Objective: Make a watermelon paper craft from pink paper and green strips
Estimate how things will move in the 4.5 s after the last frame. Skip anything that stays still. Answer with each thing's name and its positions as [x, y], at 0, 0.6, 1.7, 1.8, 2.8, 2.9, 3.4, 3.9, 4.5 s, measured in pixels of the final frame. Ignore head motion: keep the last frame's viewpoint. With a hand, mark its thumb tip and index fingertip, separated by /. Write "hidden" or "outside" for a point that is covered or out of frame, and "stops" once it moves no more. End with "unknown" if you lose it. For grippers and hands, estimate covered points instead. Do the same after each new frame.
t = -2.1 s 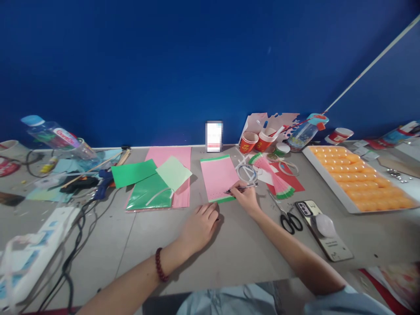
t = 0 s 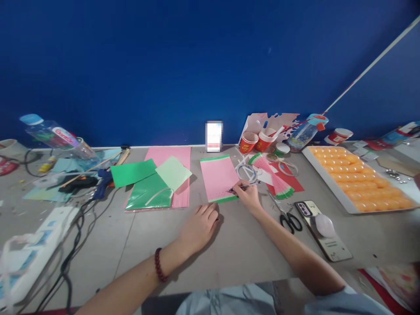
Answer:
dark pen: [243, 186] [247, 185] [248, 184] [248, 184] [249, 183] [250, 183] [252, 182] stops
right hand: [236, 188]/[236, 192] [239, 186]/[239, 189] [239, 186]/[239, 190] [239, 186]/[239, 190] [240, 185]/[240, 189] [241, 185]/[241, 189] [242, 183]/[243, 187] stops

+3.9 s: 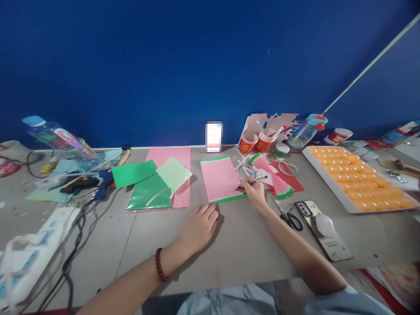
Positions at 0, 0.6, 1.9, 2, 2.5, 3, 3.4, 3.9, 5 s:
dark pen: [253, 182] [253, 182] [257, 181] [256, 180] [257, 180] [257, 180] [259, 179] stops

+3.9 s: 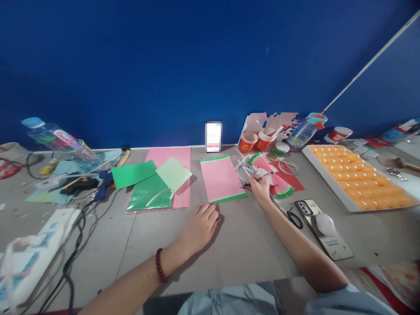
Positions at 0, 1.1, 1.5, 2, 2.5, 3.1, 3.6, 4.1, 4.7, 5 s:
dark pen: [259, 179] [260, 178] [261, 178] [251, 180] [226, 191] stops
right hand: [247, 179]/[248, 184] [249, 178]/[250, 182] [250, 178]/[250, 183] [241, 179]/[241, 179] [219, 191]/[217, 192] [219, 192]/[217, 193] [218, 192]/[216, 193] [221, 190]/[219, 192] stops

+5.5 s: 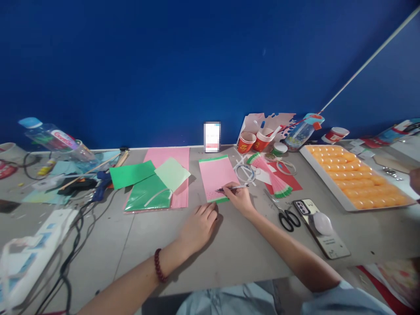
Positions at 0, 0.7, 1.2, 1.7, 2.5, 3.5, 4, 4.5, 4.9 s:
dark pen: [232, 188] [232, 189] [232, 189] [235, 188] [234, 187] [237, 187] [239, 185] stops
right hand: [224, 188]/[223, 191] [224, 189]/[222, 191] [223, 189]/[222, 191] [226, 187]/[225, 191] [226, 187]/[225, 191] [229, 186]/[228, 189] [231, 185]/[230, 188] stops

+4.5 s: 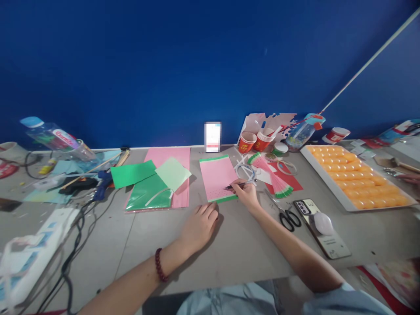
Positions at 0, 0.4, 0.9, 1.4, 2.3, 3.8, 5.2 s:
dark pen: [241, 185] [241, 185] [245, 183] [245, 183] [247, 181] [249, 180] [251, 179]
right hand: [233, 185]/[232, 188] [233, 184]/[233, 188] [236, 183]/[235, 187] [235, 183]/[234, 187] [238, 181]/[238, 186] [240, 181]/[242, 188] [243, 180]/[242, 185]

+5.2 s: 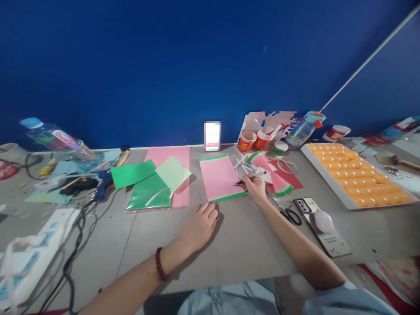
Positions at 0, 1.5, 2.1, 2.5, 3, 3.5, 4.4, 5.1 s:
dark pen: [251, 178] [254, 177] [255, 178] [258, 176] [258, 176] [249, 177] [226, 192] [227, 192]
right hand: [243, 179]/[242, 184] [248, 176]/[245, 180] [247, 176]/[245, 180] [250, 176]/[247, 179] [250, 175]/[247, 179] [240, 176]/[239, 177] [221, 191]/[218, 192] [221, 191]/[218, 191]

